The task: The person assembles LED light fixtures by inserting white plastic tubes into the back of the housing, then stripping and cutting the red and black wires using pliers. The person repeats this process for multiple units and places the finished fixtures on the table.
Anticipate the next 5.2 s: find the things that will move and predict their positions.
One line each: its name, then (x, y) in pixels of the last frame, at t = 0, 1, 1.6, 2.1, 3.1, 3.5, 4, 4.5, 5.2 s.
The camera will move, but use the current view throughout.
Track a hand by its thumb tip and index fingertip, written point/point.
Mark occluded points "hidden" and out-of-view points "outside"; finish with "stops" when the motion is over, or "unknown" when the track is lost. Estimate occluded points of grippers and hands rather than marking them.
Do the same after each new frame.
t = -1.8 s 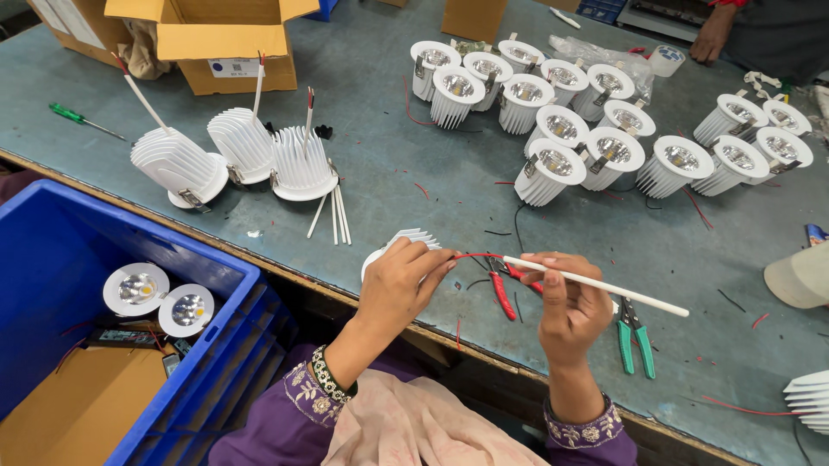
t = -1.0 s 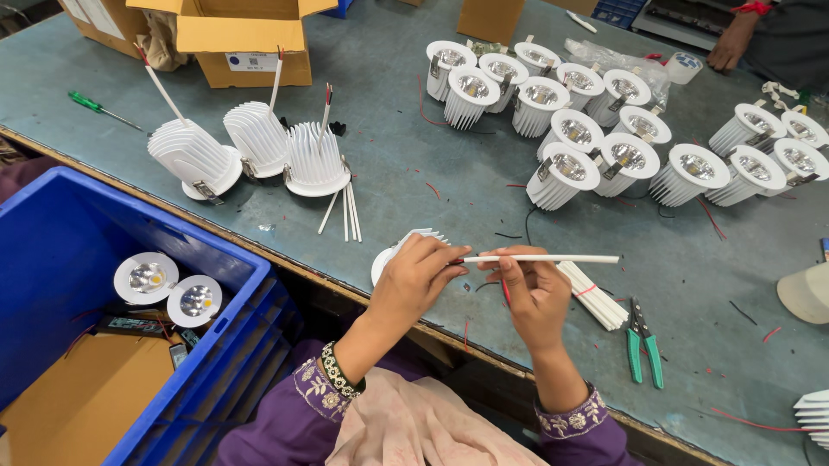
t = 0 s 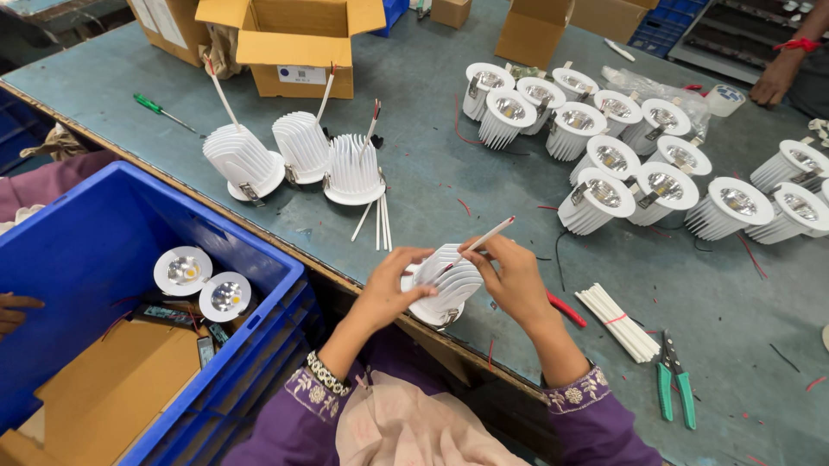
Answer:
white finned LED light fixture: (442, 283) (436, 290) (454, 291) (453, 286) (452, 286) (453, 285) (454, 284) (459, 285) (473, 317)
white plastic tube: (479, 242) (460, 244) (471, 252) (458, 257) (442, 253) (453, 258) (467, 254) (477, 256) (496, 271)
left hand: (437, 294)/(434, 253) (433, 299)/(427, 261) (463, 259)/(469, 248) (464, 265)/(462, 251) (458, 261)/(448, 258) (460, 266)/(449, 260) (465, 258)/(466, 249) (474, 264)/(468, 255) (497, 287)/(481, 280)
right hand: (467, 253)/(467, 244) (437, 263)/(457, 263) (442, 321)/(488, 266) (442, 324)/(488, 268) (443, 324)/(487, 268) (442, 322)/(487, 266) (451, 312)/(490, 263) (495, 254)/(499, 244) (512, 243)/(512, 246)

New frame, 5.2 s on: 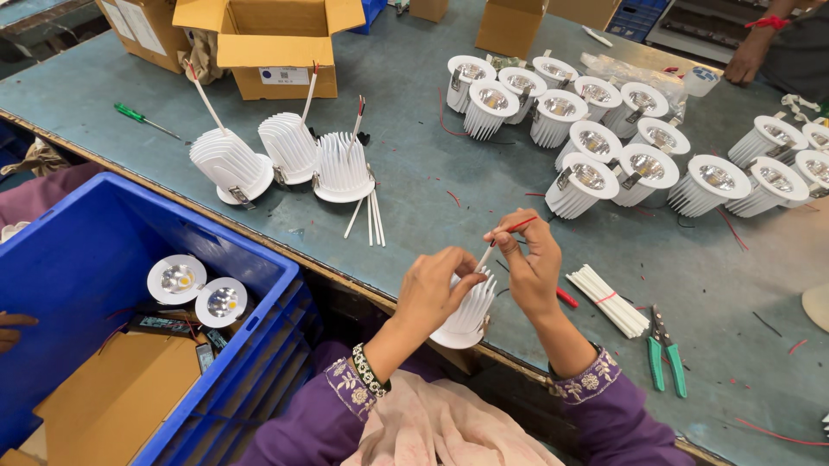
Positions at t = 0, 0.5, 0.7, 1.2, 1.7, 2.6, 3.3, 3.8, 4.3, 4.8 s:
white finned LED light fixture: (464, 308) (458, 305) (462, 294) (482, 297) (485, 294) (495, 296) (494, 291) stops
white plastic tube: (483, 260) (482, 258) (484, 238) (502, 258) (504, 250) (512, 259) hidden hidden hidden hidden
red-handled wire cutters: (563, 298) (563, 298) (563, 298) (563, 298) (563, 298) (558, 275) (609, 275) (602, 281) (595, 289) (596, 291)
left hand: (486, 276)/(469, 270) (487, 258)/(488, 252) (494, 243)/(479, 238) (505, 246)/(511, 236) (520, 230)/(519, 222) (523, 250)/(529, 242) (543, 274)/(547, 262) (542, 277)/(548, 265) stops
right hand: (497, 231)/(498, 234) (494, 238)/(493, 238) (498, 217)/(500, 216) (532, 243)/(532, 218) (499, 264)/(497, 257) (530, 300)/(556, 271) (566, 314)/(571, 275) (562, 311)/(569, 280) (564, 311)/(568, 285) (569, 317)/(573, 282)

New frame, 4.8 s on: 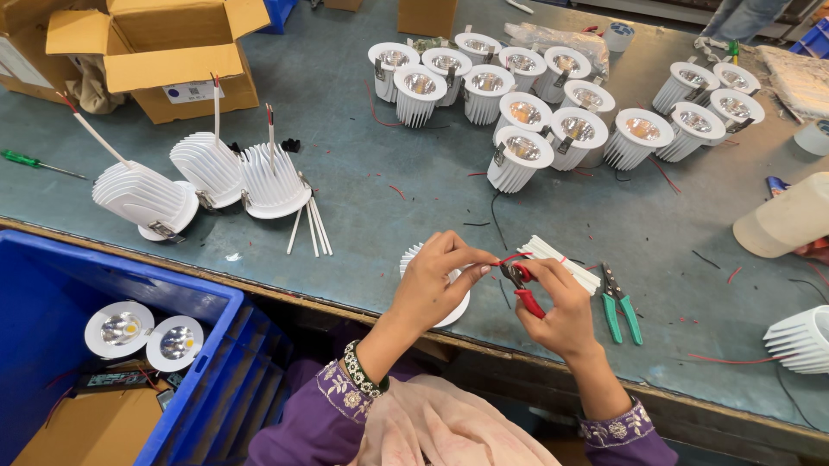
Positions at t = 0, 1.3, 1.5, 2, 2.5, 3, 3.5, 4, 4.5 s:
red-handled wire cutters: (522, 285) (542, 273) stops
green-handled wire strippers: (615, 303) (609, 300) (650, 296) (586, 264) (500, 289) (502, 291) stops
left hand: (486, 269)/(494, 259) (450, 274)/(455, 273) (460, 277)/(463, 278) (475, 269)/(478, 262) (469, 265)/(469, 265) (472, 267)/(473, 270) (478, 269)/(480, 275) (485, 275)/(486, 269) (482, 276)/(484, 271)
right hand: (521, 300)/(519, 265) (601, 314)/(618, 301) (652, 292)/(649, 293) (563, 288)/(561, 280) (491, 310)/(497, 280) (492, 309)/(498, 281) (489, 310)/(511, 297) (496, 302)/(498, 289) (498, 297)/(505, 283)

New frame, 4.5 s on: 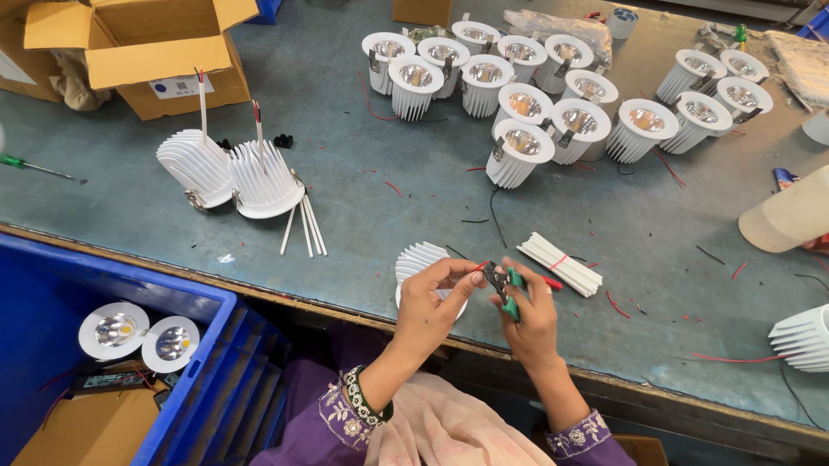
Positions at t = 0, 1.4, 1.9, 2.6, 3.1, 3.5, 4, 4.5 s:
green-handled wire strippers: (505, 289) (495, 287) (489, 295) (495, 283) (489, 288) (496, 292) (538, 262) (499, 260)
left hand: (477, 276)/(479, 270) (468, 258)/(470, 254) (474, 271)/(472, 268) (462, 268)/(461, 262) (471, 271)/(471, 266) (475, 272)/(477, 273) (470, 273)/(470, 263) (464, 276)/(468, 275)
right hand: (495, 295)/(502, 281) (487, 302)/(477, 302) (478, 302)/(482, 295) (494, 301)/(484, 264) (488, 306)/(477, 277) (479, 299)/(476, 294) (529, 271)/(515, 284) (500, 269)/(494, 263)

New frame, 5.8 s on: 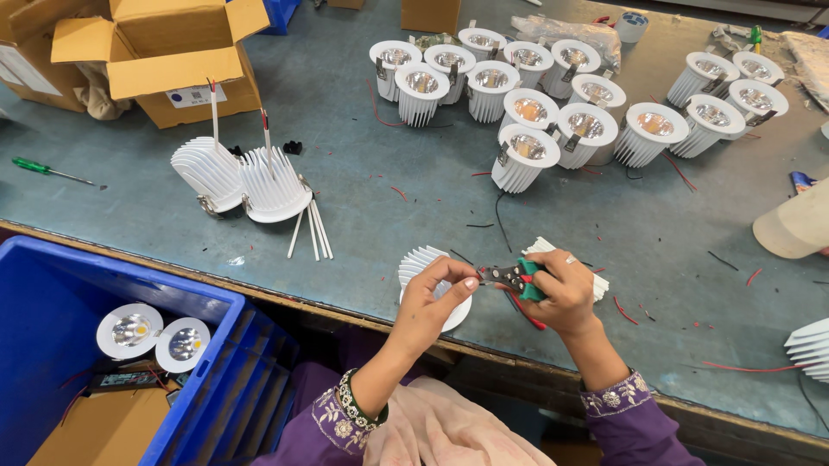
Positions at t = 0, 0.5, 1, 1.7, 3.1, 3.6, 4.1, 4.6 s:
white plastic tube: hidden hidden hidden hidden (441, 255) (444, 260) (448, 265) (450, 270)
green-handled wire strippers: (517, 277) (499, 273) (485, 268) (500, 259) (549, 241) (556, 298) (529, 262) (491, 245)
left hand: (475, 282)/(475, 281) (476, 263)/(470, 264) (465, 256)/(462, 260) (465, 260)/(463, 261) (438, 243)/(448, 241) (445, 237)/(448, 226) (447, 250)/(453, 243) (449, 252)/(454, 249)
right hand: (495, 282)/(530, 281) (483, 279)/(485, 267) (468, 275)/(469, 278) (505, 274)/(494, 258) (556, 242)/(549, 273) (559, 299)/(546, 326) (521, 270)/(515, 261) (506, 266)/(480, 242)

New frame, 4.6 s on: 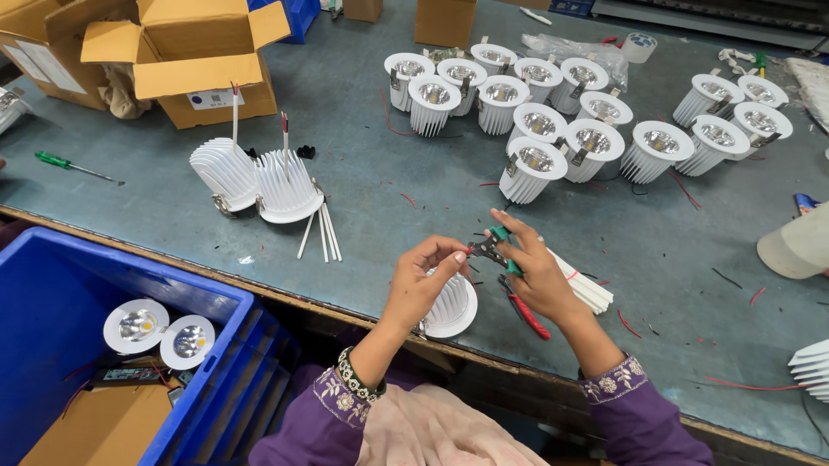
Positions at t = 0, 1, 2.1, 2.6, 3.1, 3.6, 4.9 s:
green-handled wire strippers: (500, 251) (509, 256) (485, 251) (500, 259) (520, 242) (561, 249) (531, 233)
right hand: (514, 273)/(489, 248) (491, 274)/(520, 260) (473, 258)/(469, 266) (494, 268)/(502, 268) (522, 237)/(504, 246) (557, 249)/(544, 252) (506, 244)/(507, 240)

